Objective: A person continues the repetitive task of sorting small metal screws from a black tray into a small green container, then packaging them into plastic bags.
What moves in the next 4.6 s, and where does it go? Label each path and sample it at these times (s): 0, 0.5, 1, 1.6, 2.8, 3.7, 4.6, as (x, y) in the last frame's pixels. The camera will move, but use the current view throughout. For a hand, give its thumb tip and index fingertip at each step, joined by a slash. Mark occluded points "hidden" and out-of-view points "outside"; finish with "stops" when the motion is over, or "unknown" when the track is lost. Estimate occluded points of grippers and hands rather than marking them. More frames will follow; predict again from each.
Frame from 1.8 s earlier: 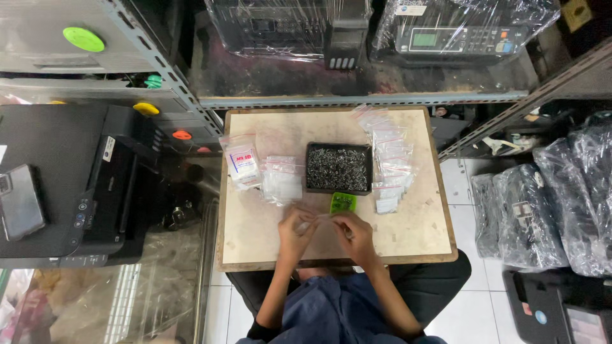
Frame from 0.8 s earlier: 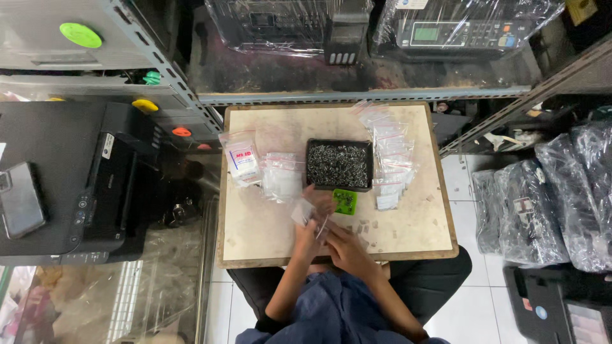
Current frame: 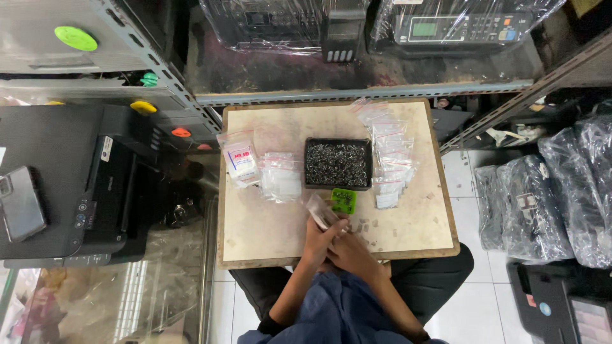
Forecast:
small green container: (343, 202) (343, 202) (337, 205) (337, 205) (327, 199) (341, 205) hidden
small clear zip bag: (321, 212) (309, 210) (304, 200) (302, 196) (319, 207) (304, 192) (303, 194)
left hand: (347, 218)/(341, 214) (295, 193)/(306, 196) (290, 185)/(303, 187) (288, 181)/(307, 179) (315, 186)/(337, 191) (300, 207)/(317, 214) (293, 187)/(293, 184)
right hand: (322, 246)/(328, 238) (345, 216)/(358, 191) (331, 221)/(343, 191) (330, 214)/(347, 193) (342, 211)/(322, 200) (340, 221)/(356, 194) (316, 187)/(321, 184)

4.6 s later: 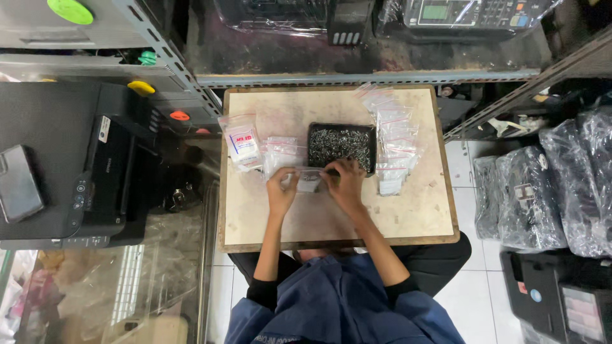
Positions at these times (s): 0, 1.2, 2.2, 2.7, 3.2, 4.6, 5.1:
small clear zip bag: (308, 180) (328, 215) (343, 227) (361, 218) (393, 184) stops
handful of small metal screws: hidden hidden hidden hidden hidden (337, 148) (350, 145)
left hand: (298, 172)/(298, 169) (334, 219)/(334, 220) (347, 226)/(345, 228) (349, 224)/(340, 228) (305, 174)/(294, 151) (325, 175)/(304, 158) (327, 175)/(304, 158)
right hand: (321, 173)/(326, 170) (331, 223)/(347, 229) (344, 232)/(359, 233) (368, 226)/(371, 229) (397, 175)/(392, 168) (327, 138)/(331, 155) (348, 131)/(336, 130)

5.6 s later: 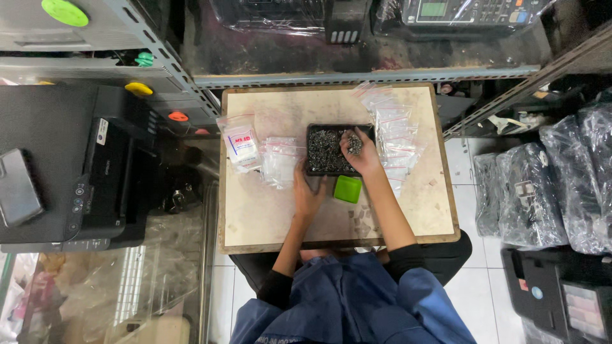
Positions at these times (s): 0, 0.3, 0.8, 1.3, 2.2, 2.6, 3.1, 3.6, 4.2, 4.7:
handful of small metal screws: (354, 145) (353, 148) (333, 170) (329, 175) (334, 181) (329, 182) (313, 195) (307, 199) stops
left hand: (327, 178)/(304, 157) (316, 168)/(312, 154) (323, 152)/(323, 150) (319, 152)/(336, 140) (329, 162)/(333, 165) (325, 164)/(337, 160) (309, 178)/(319, 174) stops
right hand: (355, 128)/(349, 132) (359, 130)/(352, 136) (338, 146)/(333, 143) (332, 181)/(317, 166) (340, 171)/(338, 164) (348, 165)/(347, 159) (347, 180)/(348, 173) (345, 184)/(342, 179) (344, 182)/(342, 178) (346, 179)/(345, 175)

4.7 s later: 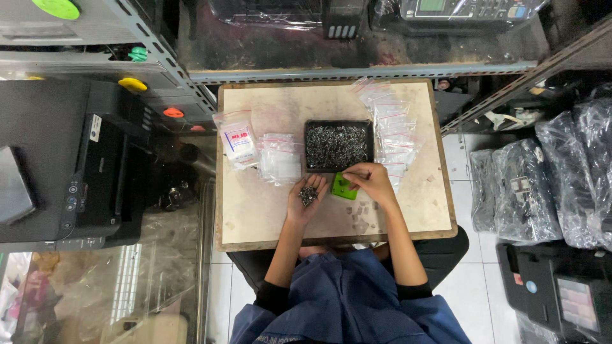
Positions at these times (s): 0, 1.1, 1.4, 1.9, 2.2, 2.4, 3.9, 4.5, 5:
handful of small metal screws: (307, 196) (307, 195) (308, 194) (331, 188) (332, 188) (334, 192) (344, 191) (356, 179) (360, 179)
left hand: (304, 178)/(315, 175) (304, 178)/(314, 176) (296, 175)/(316, 172) (306, 171)/(334, 161) (314, 172)/(345, 161) (316, 173)/(346, 162) (294, 181)/(300, 189) (305, 181)/(302, 193) (310, 181)/(307, 197)
right hand: (344, 176)/(343, 173) (345, 169)/(342, 170) (352, 166)/(347, 168) (344, 179)/(334, 176) (343, 182)/(334, 180) (342, 184)/(334, 182) (346, 178)/(339, 186) (344, 182)/(340, 181) (344, 175)/(342, 179)

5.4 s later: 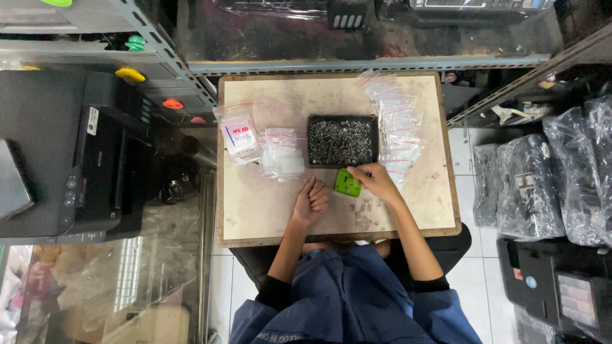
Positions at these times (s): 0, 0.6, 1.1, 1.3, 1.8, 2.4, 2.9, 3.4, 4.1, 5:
right hand: (349, 168)/(357, 183) (349, 169)/(363, 188) (352, 166)/(362, 187) (352, 168)/(363, 187) (353, 175)/(353, 179) (354, 172)/(349, 175) stops

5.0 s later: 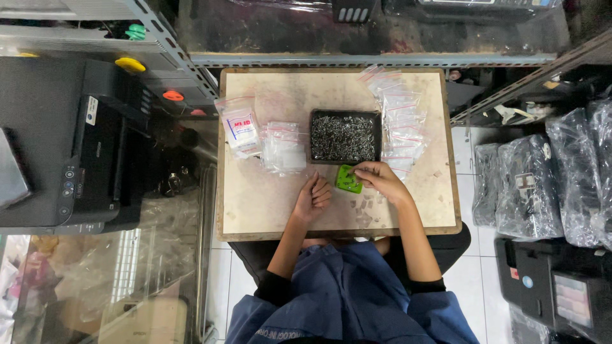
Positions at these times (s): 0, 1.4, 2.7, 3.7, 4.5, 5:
right hand: (356, 172)/(349, 170) (359, 171)/(356, 171) (361, 168)/(364, 177) (360, 170)/(354, 172) stops

